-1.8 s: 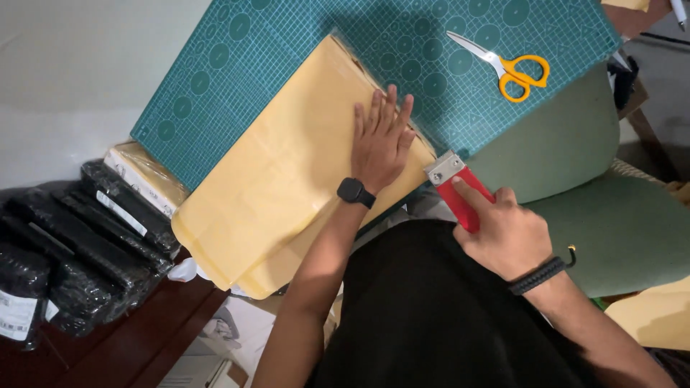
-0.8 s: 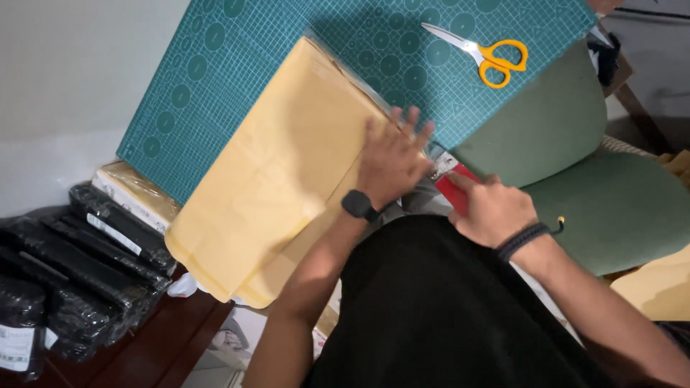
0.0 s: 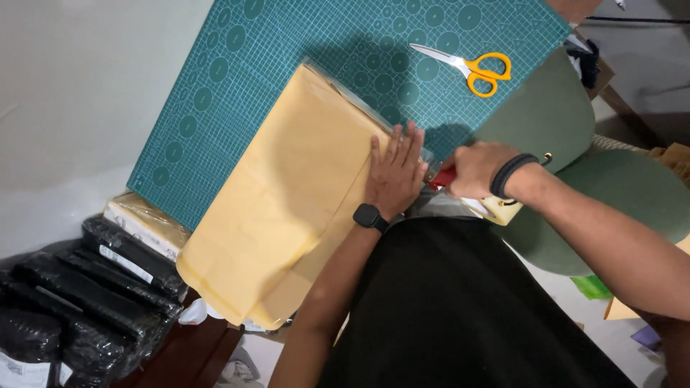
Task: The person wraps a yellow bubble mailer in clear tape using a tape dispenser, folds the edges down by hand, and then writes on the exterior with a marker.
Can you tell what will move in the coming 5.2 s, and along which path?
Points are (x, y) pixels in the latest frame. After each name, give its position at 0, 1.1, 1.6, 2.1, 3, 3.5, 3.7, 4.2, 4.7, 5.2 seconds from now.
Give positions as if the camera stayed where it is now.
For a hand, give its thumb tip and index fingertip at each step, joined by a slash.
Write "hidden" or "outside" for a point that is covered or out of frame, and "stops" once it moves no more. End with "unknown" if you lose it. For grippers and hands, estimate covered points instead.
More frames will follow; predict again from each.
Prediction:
red tape dispenser with clear tape: (461, 183) (502, 160) (466, 16) stops
left hand: (427, 161)/(423, 130) (419, 168)/(424, 131) (370, 140)/(368, 117) (356, 95)/(343, 90) (359, 105)/(348, 106) (356, 76)/(356, 69) (372, 77)/(375, 82) (386, 122)/(380, 123) (402, 133)/(386, 113) (417, 140)/(396, 98)
right hand: (440, 198)/(449, 182) (479, 174)/(496, 141) (435, 35)/(430, 25) (365, 110)/(367, 108) (365, 111)/(368, 115) (363, 116)/(382, 113) (361, 125)/(368, 121) (395, 138)/(398, 139) (407, 147)/(409, 136) (431, 163)/(429, 148)

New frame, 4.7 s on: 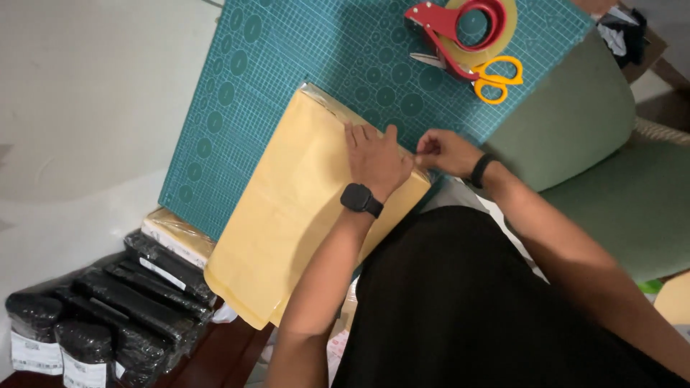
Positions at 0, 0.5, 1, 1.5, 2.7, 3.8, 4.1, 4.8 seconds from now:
left hand: (406, 154)/(389, 134) (421, 161)/(398, 119) (431, 165)/(398, 126) (434, 168)/(398, 131) (424, 153)/(399, 127) (307, 95)/(272, 70) (311, 96)/(287, 77) (311, 89)/(305, 92)
right hand: (415, 163)/(418, 150) (438, 181)/(435, 166) (434, 185)/(433, 174) (433, 183)/(432, 178) (426, 206)/(428, 181) (303, 85)/(292, 78) (314, 87)/(310, 87) (373, 118)/(373, 115)

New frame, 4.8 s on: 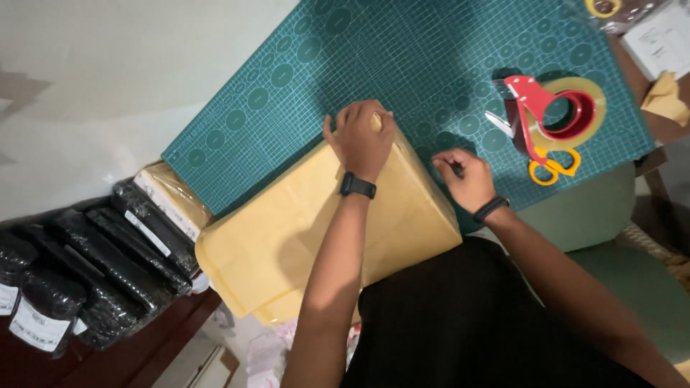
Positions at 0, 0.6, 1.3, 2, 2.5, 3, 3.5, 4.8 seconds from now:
yellow bubble mailer package: (329, 220) (325, 226) (325, 232) (323, 235) (331, 223) (339, 215) (340, 207) (324, 168)
left hand: (387, 115)/(381, 116) (402, 120)/(382, 123) (403, 122)/(381, 124) (406, 130)/(396, 125) (242, 206)/(248, 205) (247, 225)/(256, 233) (258, 237)/(257, 218) (363, 257)/(353, 223)
right hand: (433, 161)/(434, 158) (433, 229)/(440, 199) (440, 257)/(456, 224) (457, 252)/(461, 229) (437, 261)/(433, 245) (435, 202)/(430, 191) (364, 181)/(366, 146) (425, 267)/(446, 260)

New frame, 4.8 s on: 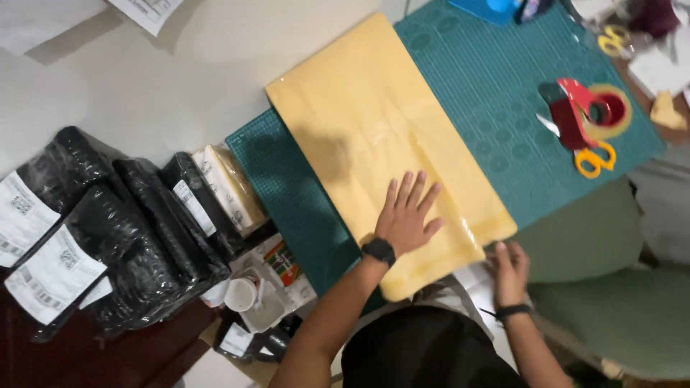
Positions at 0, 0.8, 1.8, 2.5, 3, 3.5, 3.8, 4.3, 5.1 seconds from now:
left hand: (444, 223)/(439, 184) (444, 239)/(450, 199) (448, 244)/(460, 211) (438, 238)/(463, 209) (422, 225)/(455, 207) (422, 223)/(453, 210) (426, 224)/(456, 213) (449, 231)/(471, 222) (431, 227)/(451, 211)
right hand: (499, 242)/(512, 243) (479, 228)/(473, 229) (459, 227)/(458, 237) (494, 221)/(474, 222) (479, 212)/(460, 217) (477, 211)/(457, 216) (476, 211)/(457, 216) (431, 226)/(434, 217) (478, 213)/(491, 202)

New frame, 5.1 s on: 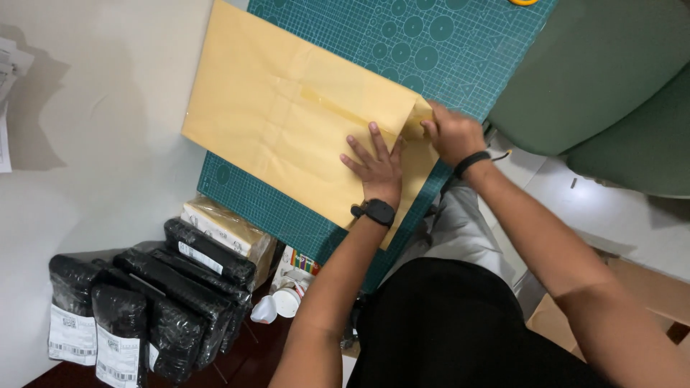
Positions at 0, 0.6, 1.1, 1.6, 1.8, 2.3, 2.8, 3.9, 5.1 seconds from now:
left hand: (388, 163)/(399, 136) (391, 157)/(389, 131) (395, 167)/(400, 140) (398, 171)/(405, 142) (405, 164)/(407, 143) (399, 164)/(407, 145) (401, 164)/(407, 144) (390, 201)/(419, 156) (388, 178)/(413, 153)
right hand: (422, 123)/(430, 103) (406, 140)/(417, 104) (396, 153)/(407, 111) (414, 145)/(401, 130) (420, 139)/(411, 133) (410, 154)/(408, 126) (397, 152)/(404, 124) (365, 258)/(370, 230) (384, 224)/(386, 223)

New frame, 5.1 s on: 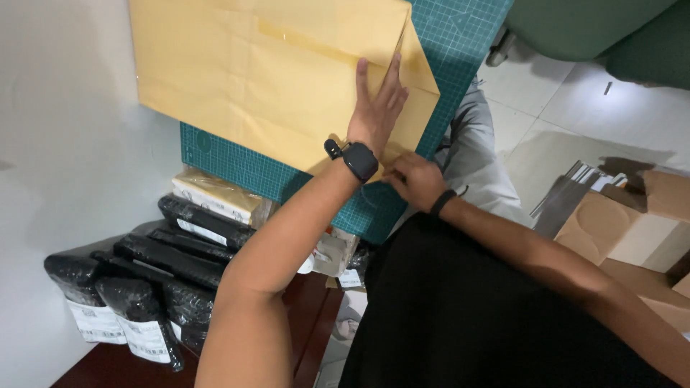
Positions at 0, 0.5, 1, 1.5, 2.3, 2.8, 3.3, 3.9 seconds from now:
left hand: (383, 123)/(409, 86) (397, 156)/(415, 92) (384, 125)/(411, 90) (391, 112)/(403, 93) (379, 122)/(392, 93) (387, 111)/(397, 73) (390, 139)/(402, 106) (387, 123)/(402, 98)
right hand: (384, 176)/(387, 175) (389, 136)/(397, 145) (376, 179)/(383, 182) (368, 171)/(365, 166) (409, 168)/(396, 156) (421, 161)/(407, 145) (438, 133)/(425, 125) (424, 109)/(427, 70)

